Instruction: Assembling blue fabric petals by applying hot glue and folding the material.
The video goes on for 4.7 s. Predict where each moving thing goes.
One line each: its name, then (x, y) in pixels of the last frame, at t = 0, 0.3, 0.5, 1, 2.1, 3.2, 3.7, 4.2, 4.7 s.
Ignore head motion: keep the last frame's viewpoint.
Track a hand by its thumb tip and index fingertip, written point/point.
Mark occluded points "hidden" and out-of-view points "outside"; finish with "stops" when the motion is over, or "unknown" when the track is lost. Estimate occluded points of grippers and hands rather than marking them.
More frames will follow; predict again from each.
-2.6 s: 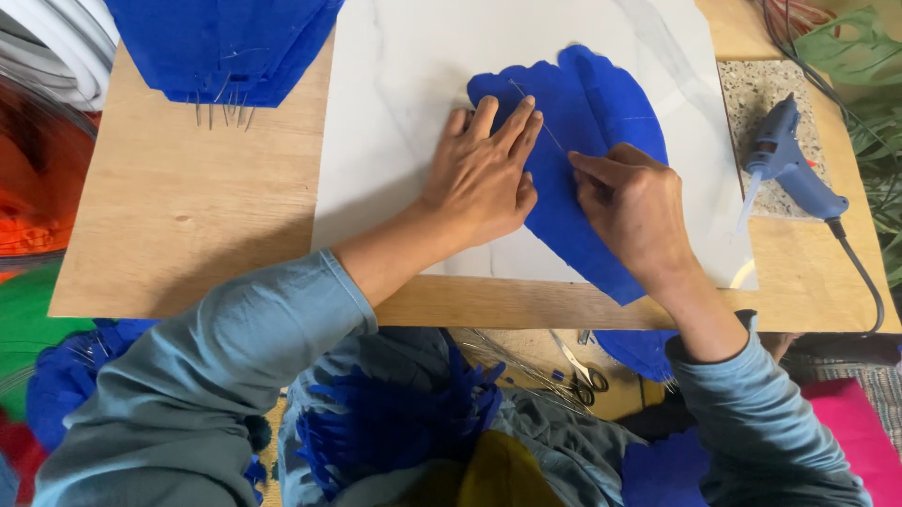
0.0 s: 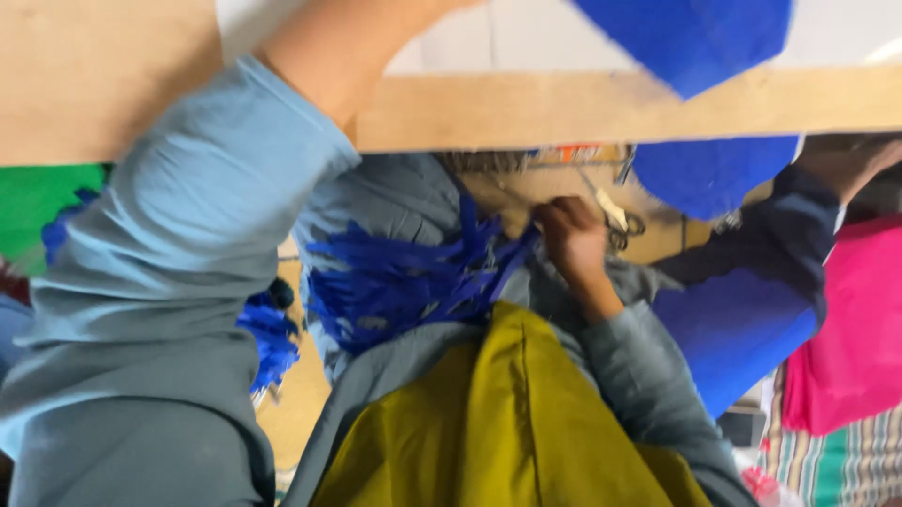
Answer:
narrow blue fabric strip: (521, 251) (846, 227) outside outside outside outside outside outside outside
thin metal wire: hidden outside outside outside outside outside outside outside (636, 4)
right hand: (540, 208)/(534, 213) outside/(852, 181) outside outside outside outside outside outside outside

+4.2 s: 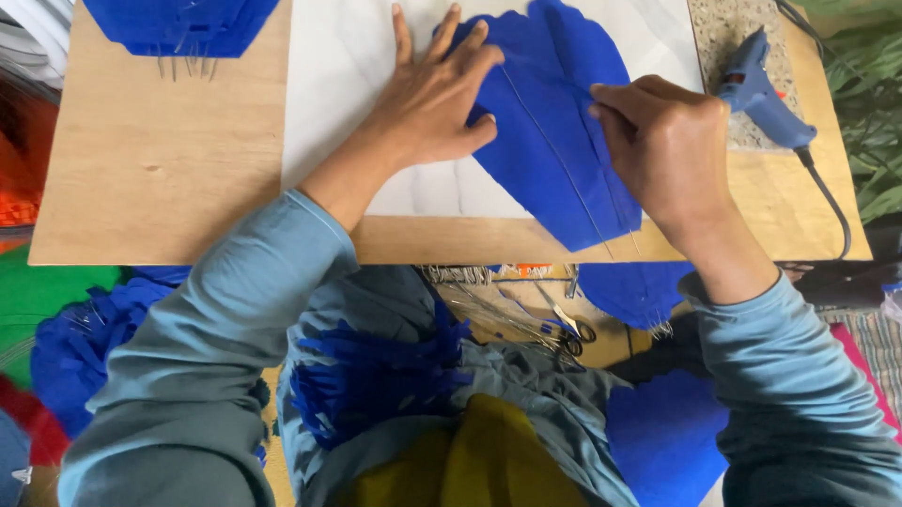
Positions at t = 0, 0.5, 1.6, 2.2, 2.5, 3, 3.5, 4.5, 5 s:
blue hot glue gun: (755, 92) (755, 92) (853, 29) (589, 17) (577, 13) (577, 13) (572, 16) (613, 39) (603, 41)
narrow blue fabric strip: (571, 87) (586, 112) outside outside outside outside outside outside outside
thin metal wire: (558, 162) (557, 171) (547, 146) stops
left hand: (489, 120)/(493, 67) (539, 110)/(539, 20) outside outside outside outside/(493, 3) outside/(492, 6) outside/(492, 7) outside
right hand: (594, 100)/(592, 91) (613, 136)/(617, 147) (848, 65)/(882, 21) (576, 44)/(589, 66) (561, 40)/(580, 24) (561, 41)/(583, 24) (559, 44)/(580, 3) (590, 63)/(601, 104) (587, 72)/(645, 96)

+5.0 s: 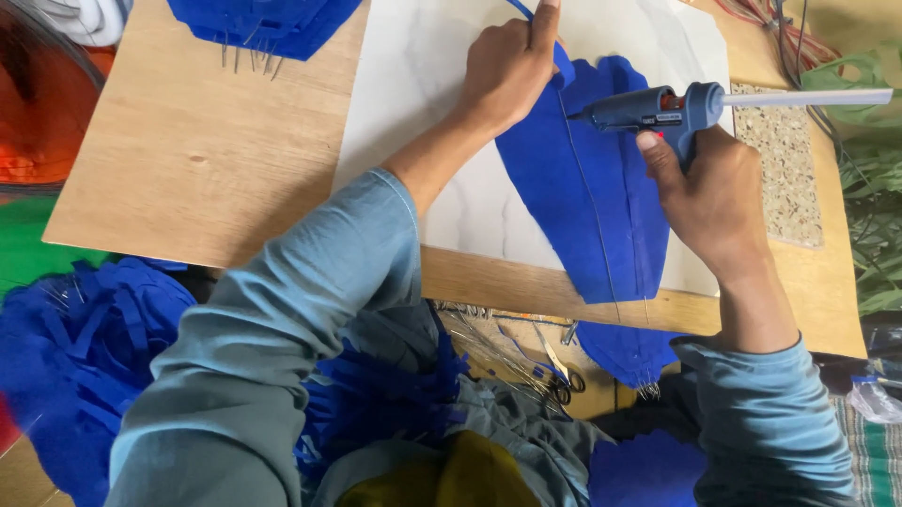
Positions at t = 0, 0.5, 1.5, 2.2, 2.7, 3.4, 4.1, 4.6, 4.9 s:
blue hot glue gun: (660, 113) (662, 112) (662, 113) (661, 115) (715, 108) (672, 136) (673, 139) (679, 142) (674, 168)
left hand: (547, 22)/(564, 15) (547, 48)/outside (553, 4)/(557, 79) (545, 29)/outside (547, 21)/(570, 44) (544, 14)/(550, 59) (544, 14)/(550, 53) (537, 30)/(550, 47) (543, 42)/(560, 19)
right hand: (644, 140)/(696, 172) (644, 141)/(701, 180) (643, 141)/(702, 179) (646, 143)/(701, 183) (711, 127)/(679, 172) (658, 161)/(714, 198) (656, 162)/(714, 207) (662, 166)/(727, 216) (671, 194)/(668, 179)

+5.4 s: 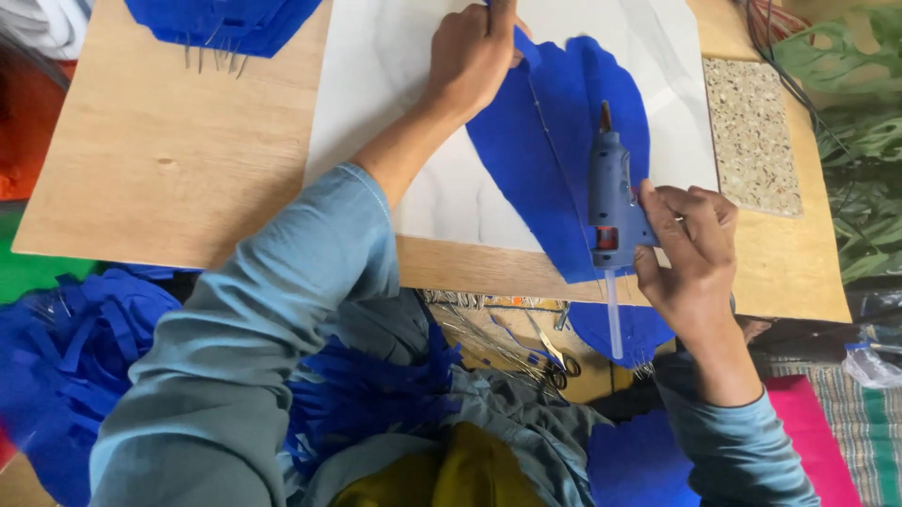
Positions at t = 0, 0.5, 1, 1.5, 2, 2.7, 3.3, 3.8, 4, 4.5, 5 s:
blue hot glue gun: (615, 197) (742, 154) (760, 166) stops
narrow blue fabric strip: (524, 45) outside (488, 0) (611, 65) (631, 164) (626, 162) (625, 165) (622, 168) (623, 168) (618, 173) (629, 176)
left hand: (507, 15)/(531, 37) outside/(535, 29) outside (521, 102)/outside (570, 159)/(577, 9) (566, 158)/(579, 21) (502, 87)/(537, 51) (518, 125)/(538, 108) (522, 138)/(544, 116) (528, 151)/(541, 136) (536, 155)/(532, 151)
right hand: (651, 233)/(643, 190) (748, 187)/(767, 143) (599, 90)/(598, 35) (559, 81)/(565, 77) (586, 165)/(593, 153) (574, 171)/(578, 162) (571, 176)/(578, 173) (568, 179)/(579, 176) (567, 179)/(579, 176) (568, 191)/(565, 157) (581, 188)/(585, 177)

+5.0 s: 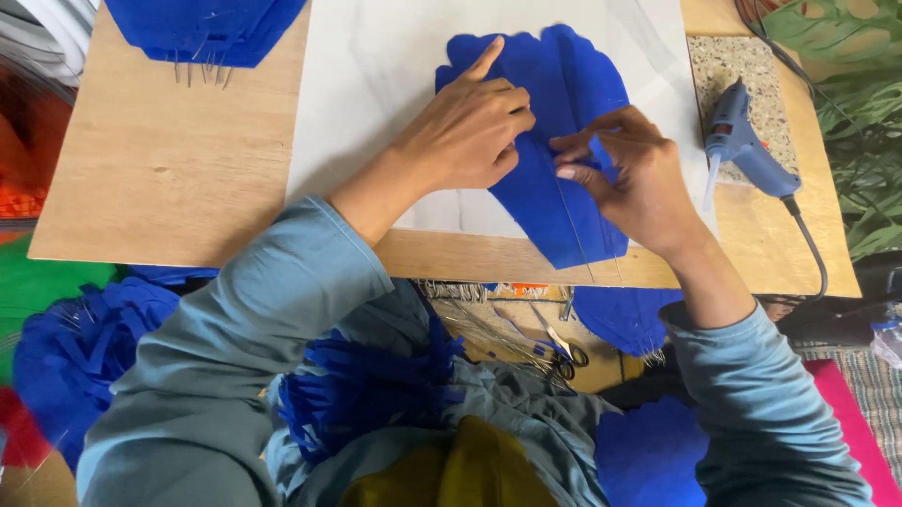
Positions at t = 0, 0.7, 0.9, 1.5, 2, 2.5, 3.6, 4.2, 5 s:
blue hot glue gun: (741, 138) (741, 138) (741, 138) (741, 138) (741, 138) (741, 138) (825, 135) (634, 104) (617, 102)
narrow blue fabric strip: (600, 155) (541, 139) (546, 137) (510, 46) (514, 53) (525, 75) (500, 45) (497, 49) (500, 52)
thin metal wire: (564, 203) (564, 203) (564, 203) (564, 203) (538, 144) (532, 151) (544, 180) stops
left hand: (514, 142)/(511, 138) (525, 103)/(519, 109) (531, 104)/(532, 100) (543, 78)/(489, 105) (541, 84)/(488, 116) (544, 104)/(496, 120) (535, 70)/(481, 98) stops
right hand: (555, 170)/(558, 159) (607, 243)/(584, 226) (600, 249)/(584, 228) (602, 202)/(589, 181) (553, 194)/(546, 163) (555, 211)/(540, 169) (793, 157)/(818, 130) (614, 132)/(637, 160) (593, 130)/(627, 160)

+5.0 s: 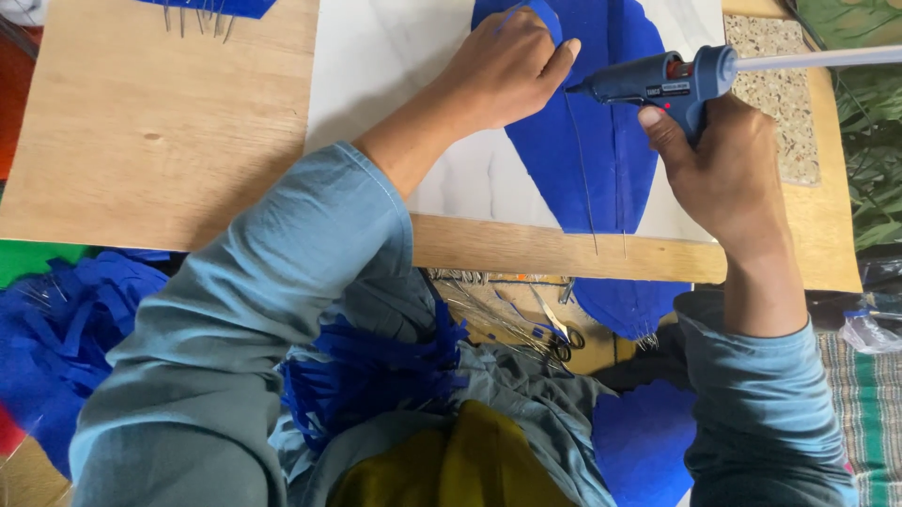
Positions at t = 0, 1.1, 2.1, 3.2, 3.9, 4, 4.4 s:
blue hot glue gun: (668, 83) (718, 87) (687, 109) (689, 115) (627, 197) (637, 199) (747, 150)
right hand: (642, 112)/(671, 147) (695, 109)/(686, 153) (666, 136)/(726, 172) (671, 141)/(739, 188) (648, 232)/(656, 201) (648, 234)/(664, 200) (776, 191)/(777, 152)

